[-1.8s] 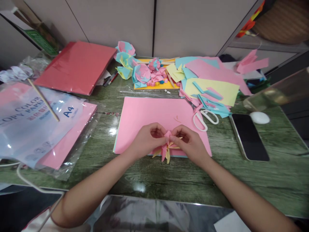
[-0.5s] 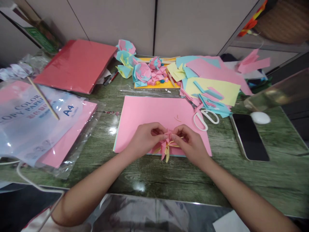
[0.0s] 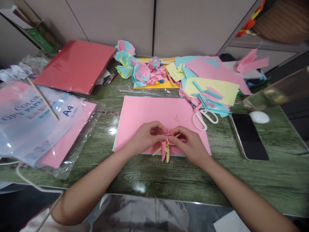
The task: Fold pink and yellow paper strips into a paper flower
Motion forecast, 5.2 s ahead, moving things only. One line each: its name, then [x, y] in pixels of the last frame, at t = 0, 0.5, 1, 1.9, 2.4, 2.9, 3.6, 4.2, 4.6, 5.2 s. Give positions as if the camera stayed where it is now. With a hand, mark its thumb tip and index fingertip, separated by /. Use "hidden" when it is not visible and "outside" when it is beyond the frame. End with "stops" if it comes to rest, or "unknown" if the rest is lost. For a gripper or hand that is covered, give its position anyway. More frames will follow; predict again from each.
pink and yellow paper flower: [167, 142] [167, 144] [167, 147] [169, 143] [175, 134] [172, 137] [169, 138] [167, 135] [167, 136] [168, 139]
left hand: [168, 138]/[166, 135] [167, 139]/[169, 137] [169, 145]/[167, 139] [168, 141]/[167, 138] [176, 146]/[169, 121] [166, 141]/[171, 133] [167, 138]/[170, 134] [170, 136]/[169, 131] [171, 137]/[171, 134] [172, 141]/[170, 138]
right hand: [169, 138]/[169, 138] [169, 141]/[169, 140] [169, 141]/[171, 144] [171, 141]/[173, 141] [183, 131]/[185, 130] [181, 134]/[180, 127] [177, 136]/[174, 132] [175, 134]/[171, 128] [174, 137]/[170, 130] [174, 139]/[171, 134]

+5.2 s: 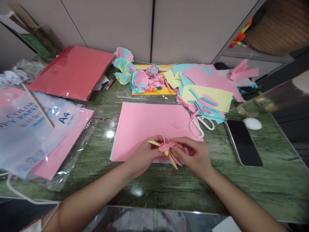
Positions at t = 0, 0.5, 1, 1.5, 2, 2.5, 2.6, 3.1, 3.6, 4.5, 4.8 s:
pink and yellow paper flower: [167, 148] [170, 151] [170, 150] [172, 151] [172, 153] [173, 154] [172, 153] [164, 145] stops
left hand: [171, 150]/[169, 148] [170, 156]/[171, 150] [164, 150]/[172, 144] [170, 157]/[174, 152] [167, 159]/[173, 156] [170, 160]/[174, 156] [170, 159]/[174, 155] [167, 146]/[166, 141] [172, 148]/[167, 142] [171, 150]/[169, 144] [171, 150]/[168, 145]
right hand: [172, 148]/[170, 142] [175, 149]/[173, 144] [177, 144]/[176, 142] [176, 149]/[179, 147] [178, 151]/[177, 150] [177, 151]/[177, 150] [177, 150]/[177, 149] [186, 147]/[185, 141] [175, 144]/[174, 142] [172, 146]/[172, 150] [173, 147]/[172, 151]

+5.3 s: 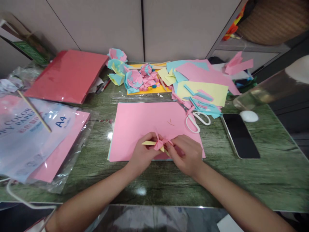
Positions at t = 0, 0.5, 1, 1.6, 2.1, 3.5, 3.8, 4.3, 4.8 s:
pink and yellow paper flower: [160, 144] [161, 145] [161, 145] [163, 141] [160, 137] [161, 145] [161, 145] [160, 145] [159, 147]
left hand: [167, 147]/[163, 142] [166, 145]/[162, 142] [166, 145]/[162, 141] [163, 143]/[165, 139] [156, 135]/[155, 127] [163, 145]/[165, 143] [164, 145]/[164, 144] [164, 144]/[164, 144] [164, 145]/[163, 149]
right hand: [168, 145]/[168, 150] [170, 145]/[176, 153] [168, 148]/[170, 151] [169, 142]/[171, 146] [170, 141]/[168, 140] [170, 145]/[170, 146] [170, 145]/[170, 147] [166, 155]/[164, 151] [165, 155]/[165, 151]

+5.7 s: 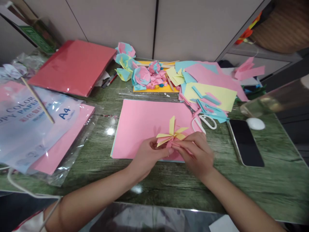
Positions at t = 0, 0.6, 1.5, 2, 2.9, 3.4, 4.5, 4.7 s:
left hand: [175, 150]/[176, 140] [174, 149]/[174, 139] [173, 150]/[175, 141] [175, 151]/[172, 143] [171, 151]/[174, 146] [171, 151]/[173, 144] [173, 145]/[170, 138] [172, 146]/[169, 137]
right hand: [176, 145]/[173, 144] [175, 145]/[175, 143] [178, 147]/[182, 148] [180, 145]/[185, 147] [182, 141]/[183, 142] [183, 139]/[184, 142] [189, 138]/[184, 138] [194, 133]/[189, 129]

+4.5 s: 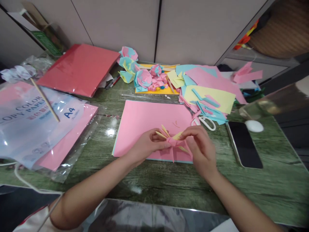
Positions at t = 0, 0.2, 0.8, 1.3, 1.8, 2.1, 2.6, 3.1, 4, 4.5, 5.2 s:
pink and yellow paper flower: [172, 141] [173, 142] [175, 138] [172, 139] [173, 138] [172, 137] [172, 137] [169, 135] [170, 138] [172, 142] [168, 145]
left hand: [173, 144]/[170, 137] [171, 145]/[169, 137] [170, 146]/[165, 125] [174, 148]/[170, 129] [174, 150]/[171, 130] [172, 141]/[170, 131] [169, 138]/[169, 130] [172, 142]/[163, 130] [172, 147]/[168, 133] [172, 152]/[170, 136] [171, 144]/[168, 136]
right hand: [187, 137]/[183, 137] [192, 132]/[188, 129] [182, 142]/[180, 142] [180, 147]/[174, 141] [182, 146]/[172, 143] [179, 146]/[182, 134] [176, 147]/[176, 146] [176, 149]/[176, 151] [173, 153]/[176, 153] [178, 146]/[174, 146] [174, 151]/[173, 144]

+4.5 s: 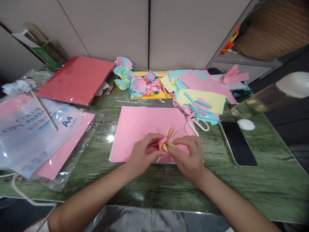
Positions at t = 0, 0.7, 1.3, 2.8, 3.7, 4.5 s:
pink and yellow paper flower: [166, 144] [162, 147] stops
left hand: [166, 154]/[163, 139] [164, 146]/[162, 139] [165, 147]/[163, 142] [165, 147]/[160, 143] [164, 144]/[161, 139] [164, 144]/[162, 141]
right hand: [171, 148]/[166, 148] [168, 153]/[166, 147] [167, 146]/[170, 144] [167, 145]/[167, 144] [167, 144]/[166, 140] [167, 144]/[167, 142]

